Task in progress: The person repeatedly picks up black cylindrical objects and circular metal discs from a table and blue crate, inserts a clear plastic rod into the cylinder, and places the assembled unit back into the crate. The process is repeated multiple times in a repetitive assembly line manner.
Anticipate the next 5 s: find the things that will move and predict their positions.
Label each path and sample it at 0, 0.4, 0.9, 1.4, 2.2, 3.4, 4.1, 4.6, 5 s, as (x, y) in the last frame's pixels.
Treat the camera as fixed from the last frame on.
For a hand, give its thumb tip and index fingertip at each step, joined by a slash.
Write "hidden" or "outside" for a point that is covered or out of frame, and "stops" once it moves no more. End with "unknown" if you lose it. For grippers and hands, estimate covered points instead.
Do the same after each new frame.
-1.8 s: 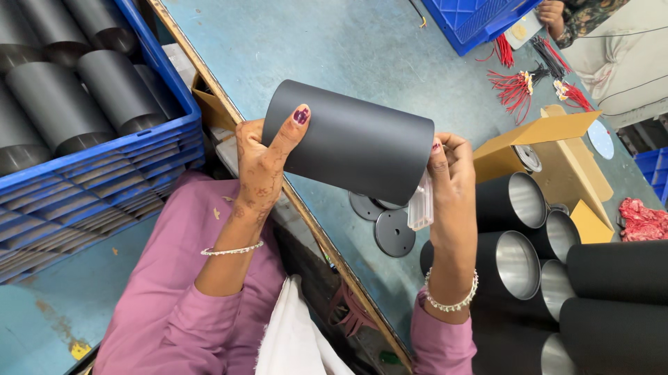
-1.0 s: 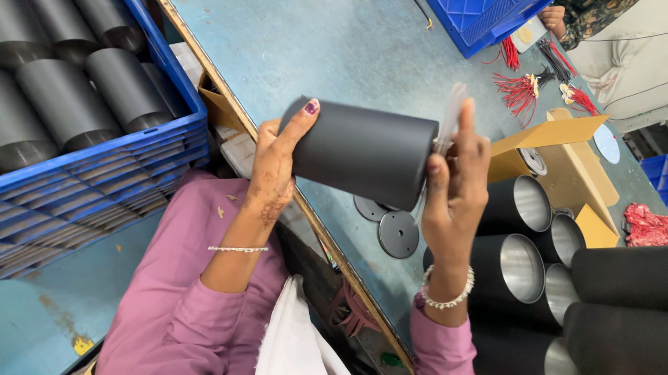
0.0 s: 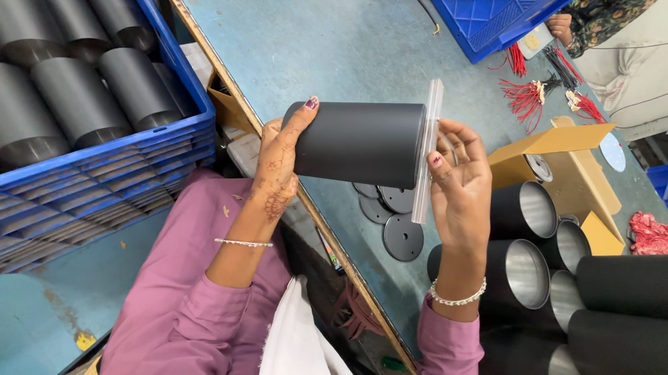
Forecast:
black metal cylinder: (357, 144) (363, 150) (362, 149) (358, 143) (346, 134) outside outside hidden hidden
clear plastic rod with two pins: (427, 151) (432, 150) (433, 149) (425, 148) (425, 176) (456, 190) (450, 199) (618, 355) outside
left hand: (309, 102)/(318, 126) (320, 110)/(328, 131) (322, 111)/(330, 133) (317, 109)/(326, 130) (309, 109)/(317, 123) outside outside (329, 188)/(339, 165) (496, 323)/(512, 301)
right hand: (432, 159)/(437, 126) (428, 169)/(433, 165) (429, 171)/(432, 142) (439, 148)/(433, 130) (429, 177)/(414, 168) (447, 194)/(437, 186) (445, 196)/(437, 181) (667, 354)/outside outside

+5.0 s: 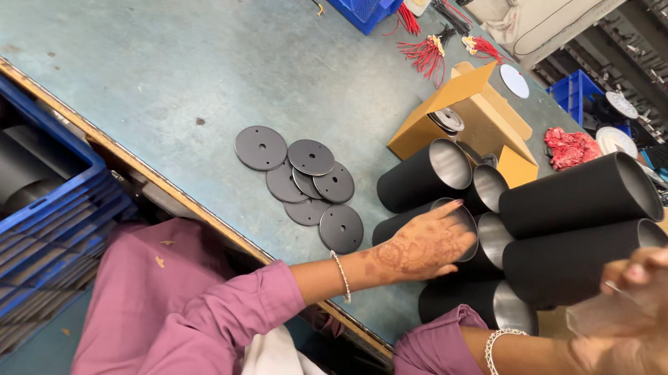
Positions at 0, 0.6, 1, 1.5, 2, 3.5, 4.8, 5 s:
black metal cylinder: (423, 235) (286, 170) (280, 164) (272, 166) (282, 171) (266, 170) (257, 139) (225, 121)
clear plastic rod with two pins: (605, 310) (434, 182) (373, 176) (371, 179) (366, 176) (337, 153) (328, 138) (314, 141)
black metal disc with holes: hidden (350, 175) (339, 162) hidden hidden (321, 160) hidden hidden
left hand: (448, 272)/(455, 247) (243, 142)/(259, 148) (218, 144)/(240, 149) (220, 167)/(229, 183) (245, 193)/(240, 202) (216, 146)/(236, 156) (207, 135)/(217, 144) (165, 126)/(169, 136)
right hand: (655, 303)/(646, 274) (443, 161)/(435, 175) (370, 142)/(372, 169) (370, 143)/(355, 164) (368, 139)/(338, 149) (346, 160)/(342, 132) (332, 157)/(325, 131) (325, 156)/(315, 134)

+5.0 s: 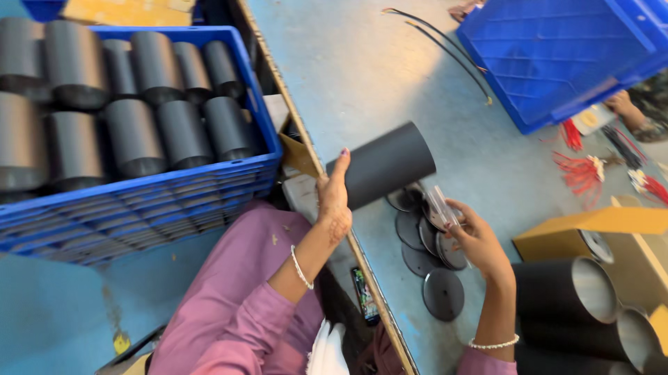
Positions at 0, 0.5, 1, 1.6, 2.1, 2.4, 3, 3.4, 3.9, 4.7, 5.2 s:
black metal cylinder: (383, 165) (217, 75) (207, 55) hidden hidden hidden hidden hidden hidden hidden hidden
black metal cylinder: (564, 292) (564, 292) (564, 292) (564, 292) (564, 292) (531, 278) (403, 260) (394, 260) (396, 266) (400, 269) (405, 269)
clear plastic rod with two pins: (440, 208) (420, 206) (421, 209) (404, 209) (440, 346) outside (464, 330) (445, 317) (444, 323) (458, 314) (460, 305)
left hand: (341, 152)/(333, 158) (198, 80)/(217, 82) (214, 40)/(215, 46) (312, 117)/(301, 141) (550, 325)/(580, 304) (538, 309)/(524, 288) (388, 213)/(393, 224) (375, 223)/(375, 235) (380, 231)/(375, 245) (388, 226)/(390, 238) (391, 227)/(393, 239)
right hand: (446, 225)/(443, 202) (428, 225)/(422, 201) (425, 225)/(421, 201) (409, 229)/(418, 202) (450, 343)/(448, 324) (460, 374)/(454, 349) (480, 319)/(462, 318) (464, 305)/(444, 306) (459, 310)/(441, 314) (457, 318)/(474, 290) (453, 322)/(468, 295)

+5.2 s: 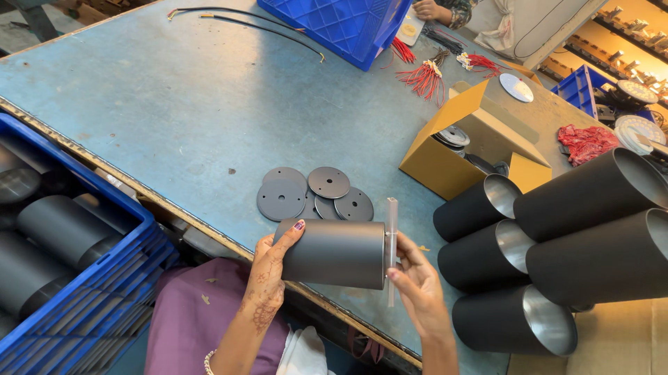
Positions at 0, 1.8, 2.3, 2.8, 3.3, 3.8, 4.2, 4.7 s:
black metal cylinder: (332, 253) (347, 244) (133, 182) outside outside stops
black metal cylinder: (603, 258) (603, 258) (603, 258) (603, 258) (603, 258) (603, 258) (603, 258) (522, 236)
clear plastic rod with two pins: (391, 252) (410, 225) (413, 219) (416, 213) (418, 207) (388, 235) (379, 226) (393, 218)
black metal disc with holes: hidden hidden hidden hidden (403, 245) (387, 250) stops
left hand: (299, 226)/(308, 234) (313, 216)/(319, 220) (106, 202)/(128, 197) outside outside/(10, 359) (369, 186)/(370, 154) (619, 303)/outside (524, 267)/(472, 248)
right hand: (394, 270)/(393, 240) (407, 249)/(414, 229) unknown

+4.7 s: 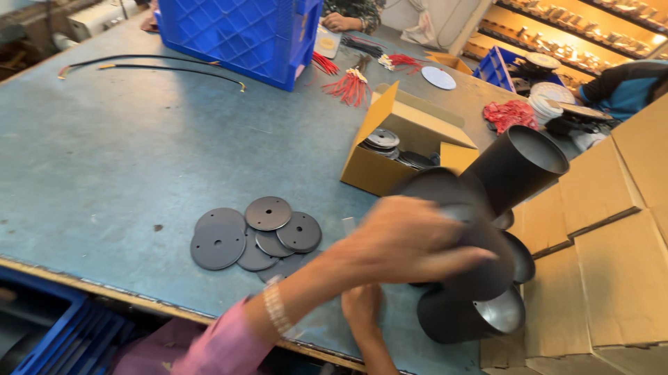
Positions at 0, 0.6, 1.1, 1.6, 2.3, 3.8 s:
black metal cylinder: (454, 229) (230, 290) (237, 300) (249, 300) (285, 270) (331, 214)
clear plastic rod with two pins: (351, 229) (308, 290) (293, 290) (295, 289) (343, 260) hidden
black metal disc with holes: hidden (279, 285) (281, 286) (283, 287) hidden (371, 243)
left hand: (460, 260)/(413, 252) (173, 290)/(187, 283) (188, 292)/(199, 289) (206, 284)/(224, 283) (247, 252)/(257, 257) (292, 197)/(297, 206)
right hand: (348, 269)/(355, 268) (305, 271)/(306, 281) (286, 285)/(294, 288) (305, 301)/(291, 301) (346, 254)/(341, 243) (374, 219)/(370, 204)

